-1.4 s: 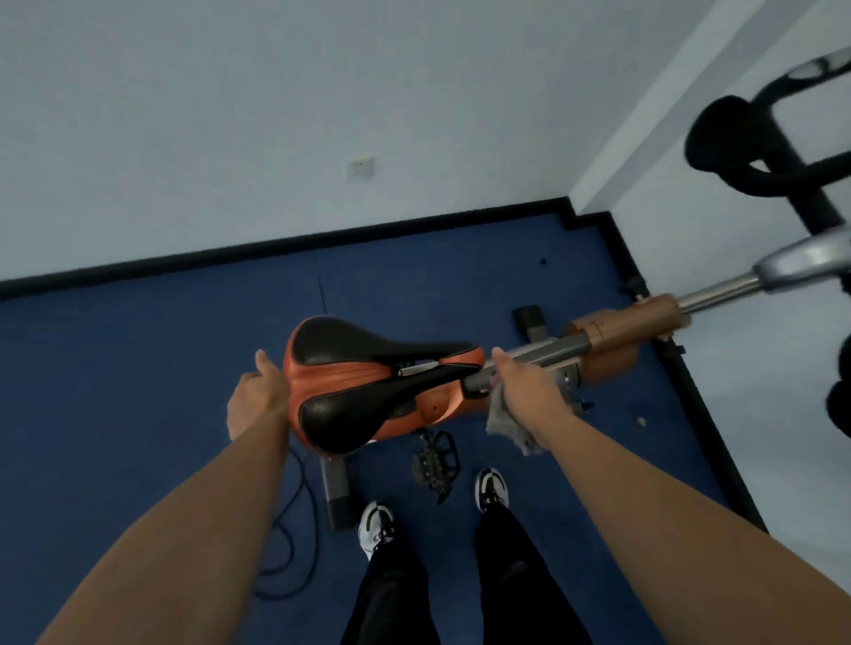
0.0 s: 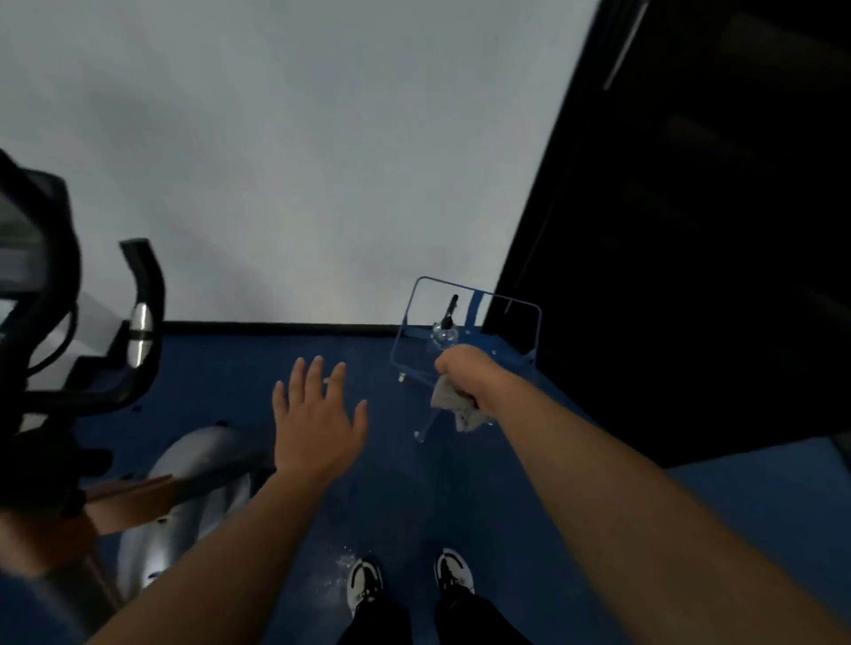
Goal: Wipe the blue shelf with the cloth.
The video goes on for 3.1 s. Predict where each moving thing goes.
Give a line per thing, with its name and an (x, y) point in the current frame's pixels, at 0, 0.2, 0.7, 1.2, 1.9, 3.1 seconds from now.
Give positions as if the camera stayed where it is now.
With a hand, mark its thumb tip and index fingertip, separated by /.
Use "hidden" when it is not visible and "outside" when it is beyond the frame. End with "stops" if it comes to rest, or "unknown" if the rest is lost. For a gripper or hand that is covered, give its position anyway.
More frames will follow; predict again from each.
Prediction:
gray cloth: (460, 403) (500, 395) (539, 369) (537, 312) (482, 331) (478, 344)
left hand: (361, 403)/(337, 368) (392, 378)/(374, 338) (432, 343)/(418, 308) (469, 309)/(451, 283) (436, 308)/(429, 287) (427, 312)/(421, 292)
right hand: (448, 373)/(449, 377) (489, 364)/(492, 366) (534, 323)/(533, 337) (536, 296)/(533, 294) (481, 321)/(486, 312) (492, 333)/(498, 330)

